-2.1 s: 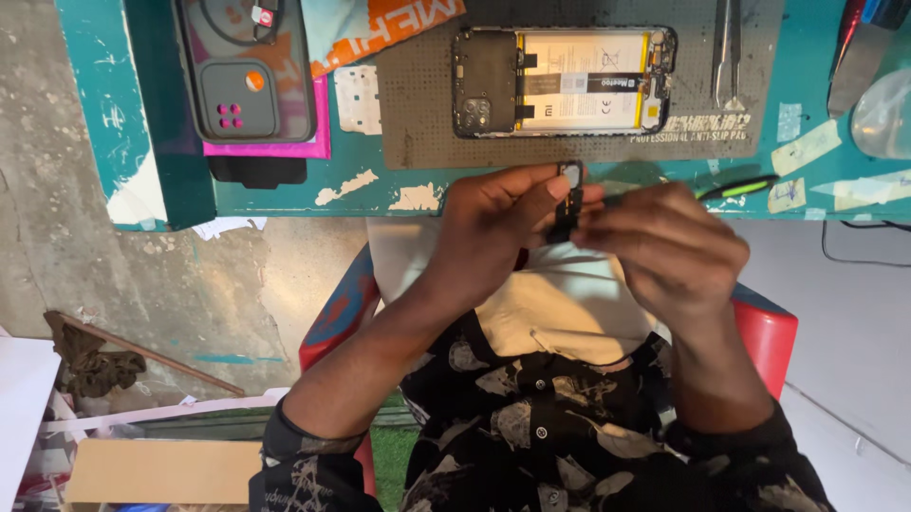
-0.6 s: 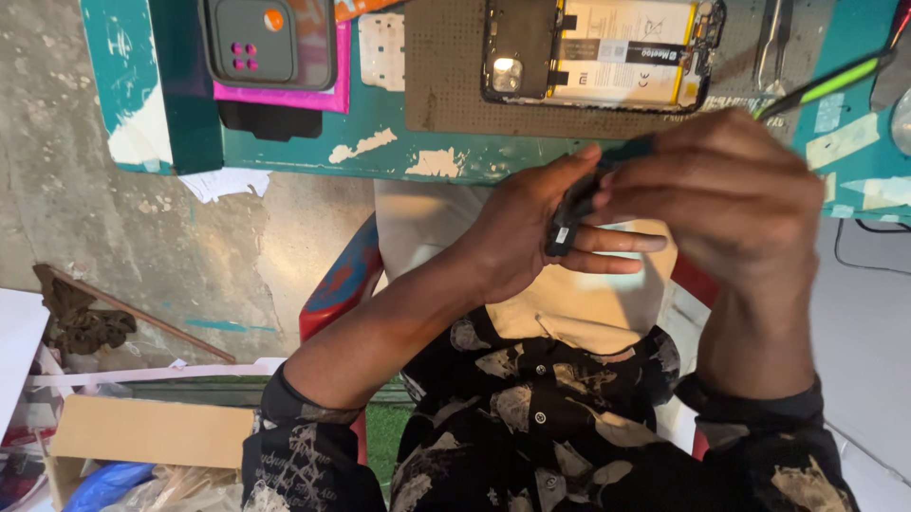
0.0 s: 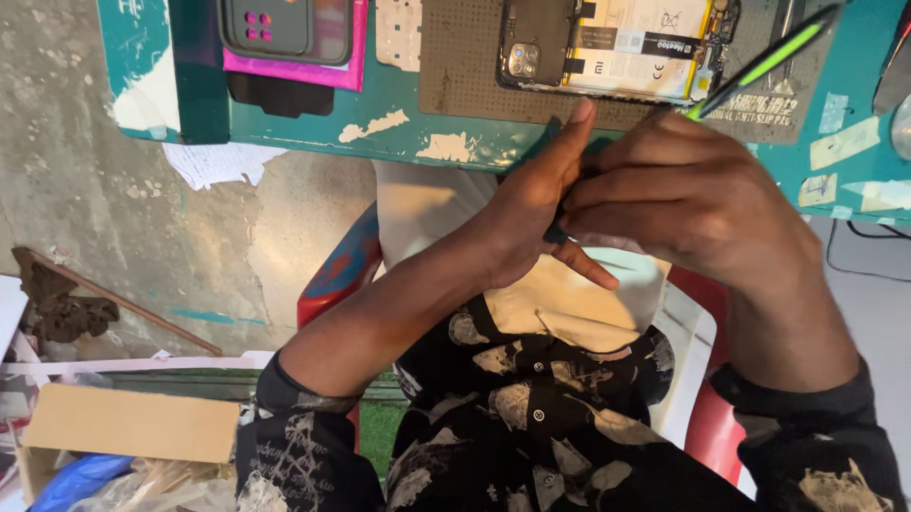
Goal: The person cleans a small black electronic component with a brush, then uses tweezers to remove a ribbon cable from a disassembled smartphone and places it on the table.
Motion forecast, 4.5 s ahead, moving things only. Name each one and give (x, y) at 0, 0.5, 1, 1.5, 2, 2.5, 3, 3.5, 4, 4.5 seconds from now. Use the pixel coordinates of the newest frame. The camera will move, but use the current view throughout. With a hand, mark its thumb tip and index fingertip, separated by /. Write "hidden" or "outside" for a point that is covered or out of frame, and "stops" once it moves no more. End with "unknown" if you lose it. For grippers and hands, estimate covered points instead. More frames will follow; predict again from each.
small black phone speaker module: (557, 228) (562, 213) (567, 199) (573, 181) (563, 154) (543, 143) (551, 143) (535, 132) (526, 126) (532, 133)
green and black toothbrush: (703, 108) (681, 156) (722, 93) (740, 133) (727, 151) (690, 153) (720, 95) (708, 66) (691, 66) (790, 65)
left hand: (576, 107)/(642, 150) (585, 152)/(631, 174) (562, 116)/(604, 126) (554, 102)/(641, 131) (552, 87)/(620, 138) (525, 68)/(607, 109) (542, 82)/(622, 89) (584, 155)/(587, 92) (571, 175)/(591, 68) (570, 165)/(588, 66)
right hand: (600, 219)/(586, 213) (597, 263)/(583, 256) (574, 192)/(572, 201) (620, 165)/(606, 183) (607, 162)/(594, 179) (592, 165)/(582, 183) (592, 129)/(577, 145) (585, 99)/(577, 113) (578, 104)/(564, 122) (663, 55)/(623, 47)

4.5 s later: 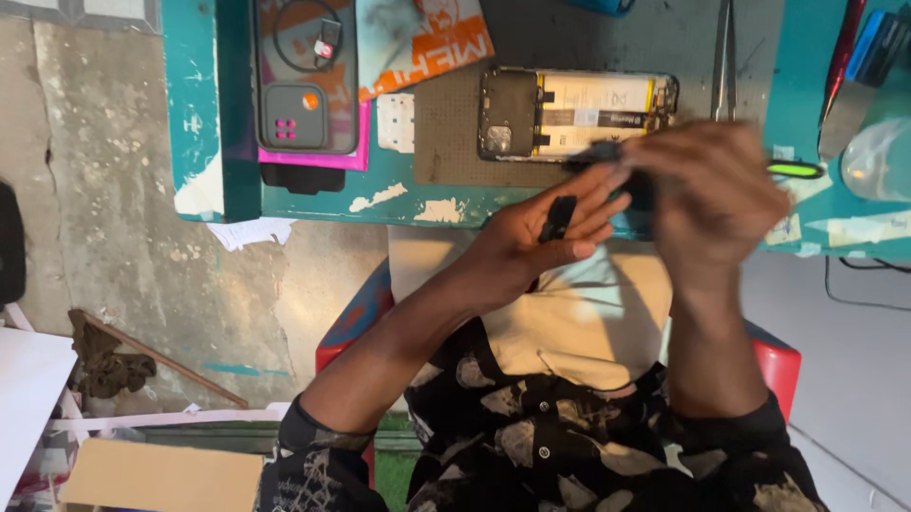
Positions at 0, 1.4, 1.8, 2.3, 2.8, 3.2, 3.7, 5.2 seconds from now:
small black phone speaker module: (557, 219) (592, 241) (593, 248) (579, 247) (591, 269) (593, 276) (588, 284) (590, 242)
green and black toothbrush: (776, 169) (665, 266) (728, 228) (713, 227) (657, 249) (624, 234) (611, 268) (662, 224)
left hand: (593, 249)/(601, 161) (572, 234)/(610, 207) (572, 246)/(611, 230) (565, 238)/(601, 232) (581, 247)/(620, 233) (584, 256)/(613, 233) (581, 262)/(613, 242) (569, 232)/(585, 206)
right hand: (666, 157)/(632, 155) (639, 271)/(663, 208) (592, 274)/(617, 258) (583, 273)/(602, 256) (669, 250)/(687, 236) (648, 232)/(649, 229) (639, 251)/(641, 253) (673, 212)/(684, 206)

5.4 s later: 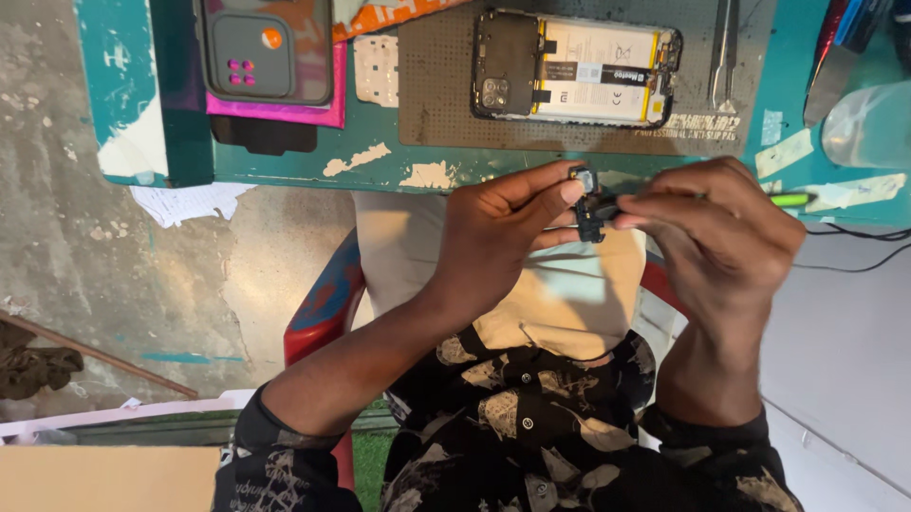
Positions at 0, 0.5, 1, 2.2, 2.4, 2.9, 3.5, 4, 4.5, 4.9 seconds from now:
small black phone speaker module: (587, 205) (584, 210) (582, 212) (569, 204) (572, 205) (568, 202) (573, 202) (559, 187) (564, 182) (562, 179)
green and black toothbrush: (669, 203) (745, 139) (743, 129) (715, 126) (716, 125) (685, 178) (741, 169) (685, 189) (691, 192) (687, 182)
left hand: (568, 191)/(579, 171) (560, 196)/(575, 174) (560, 198)/(575, 173) (552, 189)/(564, 162) (552, 191)/(566, 163) (550, 190)/(562, 165) (552, 194)/(562, 168) (542, 176)/(551, 151) (549, 174)/(556, 144) (548, 172)/(554, 141)
right hand: (617, 218)/(631, 205) (589, 206)/(600, 205) (605, 195)/(610, 197) (588, 187)/(594, 189) (586, 194)/(598, 187) (597, 237)/(596, 237) (592, 220)/(598, 216) (581, 223)/(582, 215) (589, 218)/(597, 213) (597, 198)/(608, 191)

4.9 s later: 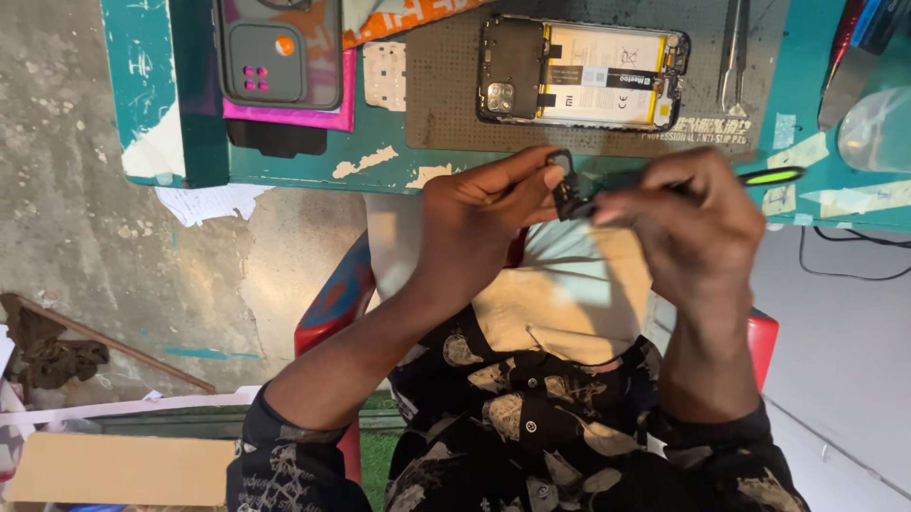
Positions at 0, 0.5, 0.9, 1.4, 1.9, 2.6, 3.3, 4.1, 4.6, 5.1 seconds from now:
small black phone speaker module: (565, 185) (567, 189) (566, 189) (585, 200) (585, 209) (622, 218) (606, 188) (589, 190) (587, 188) (590, 194)
green and black toothbrush: (690, 189) (698, 191) (692, 225) (666, 264) (653, 267) (676, 278) (658, 264) (682, 243) (617, 201) (780, 107)
left hand: (550, 178)/(557, 147) (550, 177)/(556, 150) (549, 174)/(556, 146) (559, 194)/(572, 160) (565, 213)/(568, 172) (594, 248)/(607, 210) (589, 228)/(606, 193) (572, 213)/(591, 167) (578, 212)/(584, 151) (575, 215)/(588, 160)
right hand: (600, 204)/(611, 197) (616, 193)/(618, 195) (672, 240)/(696, 202) (688, 259)/(666, 232) (618, 252)/(614, 241) (636, 252)/(636, 258) (620, 239)/(618, 245) (679, 270)/(667, 197) (620, 211)/(641, 189) (629, 184)/(628, 194)

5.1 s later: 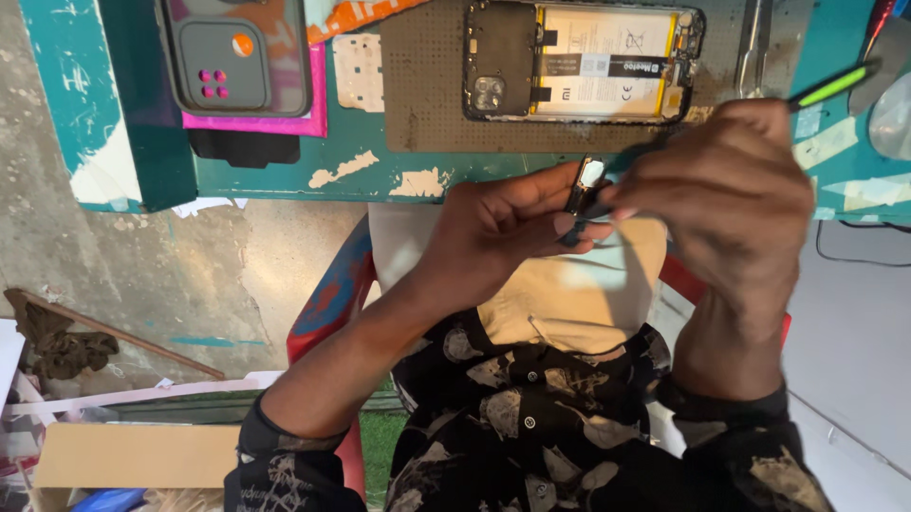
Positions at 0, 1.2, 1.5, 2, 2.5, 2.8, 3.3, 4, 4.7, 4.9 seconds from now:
small black phone speaker module: (582, 196) (577, 193) (575, 188) (572, 187) (559, 222) (593, 221) (622, 234) (573, 187) (578, 189) (570, 194)
green and black toothbrush: (791, 105) (708, 123) (737, 87) (704, 192) (601, 275) (694, 265) (714, 269) (712, 209) (698, 198) (759, 188)
left hand: (565, 219)/(581, 158) (563, 205)/(593, 163) (557, 203)/(575, 153) (548, 202)/(571, 151) (559, 219)/(574, 223) (561, 243)/(586, 213) (584, 271)/(606, 228) (559, 199)/(565, 155) (557, 201)/(568, 163) (546, 209)/(557, 172)
right hand: (623, 187)/(621, 198) (586, 219)/(581, 217) (587, 212)/(589, 212) (722, 192)/(744, 172) (569, 233)/(599, 222) (634, 226)/(648, 231) (644, 230)/(667, 229) (682, 242)/(701, 166) (600, 187)/(611, 182) (599, 186)/(611, 177)

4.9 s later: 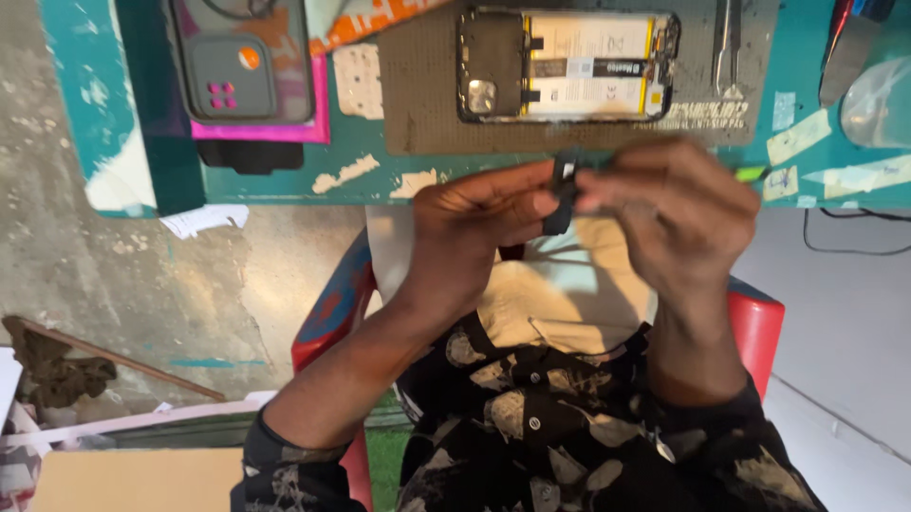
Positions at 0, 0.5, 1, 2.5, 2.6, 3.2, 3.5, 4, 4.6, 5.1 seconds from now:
small black phone speaker module: (562, 192) (568, 199) (543, 200) (691, 146) (696, 122) (661, 91) (660, 97) (660, 98) (654, 76) (653, 57)
green and black toothbrush: (740, 176) (680, 164) (634, 201) outside stops
left hand: (539, 207)/(548, 171) (544, 206)/(556, 172) (523, 210)/(530, 179) (644, 230)/(639, 195) (636, 207)/(629, 180) (516, 134)/(496, 91) (516, 137)/(495, 87) (523, 138)/(497, 72) (535, 143)/(495, 43) (530, 116)/(493, 17)
right hand: (590, 183)/(600, 172) (607, 164)/(600, 169) (627, 216)/(623, 201) (678, 209)/(710, 141) (677, 188)/(716, 118) (654, 157)/(673, 87) (655, 168)/(669, 96) (651, 164)/(664, 110) (632, 135)/(665, 90) (652, 134)/(671, 38)

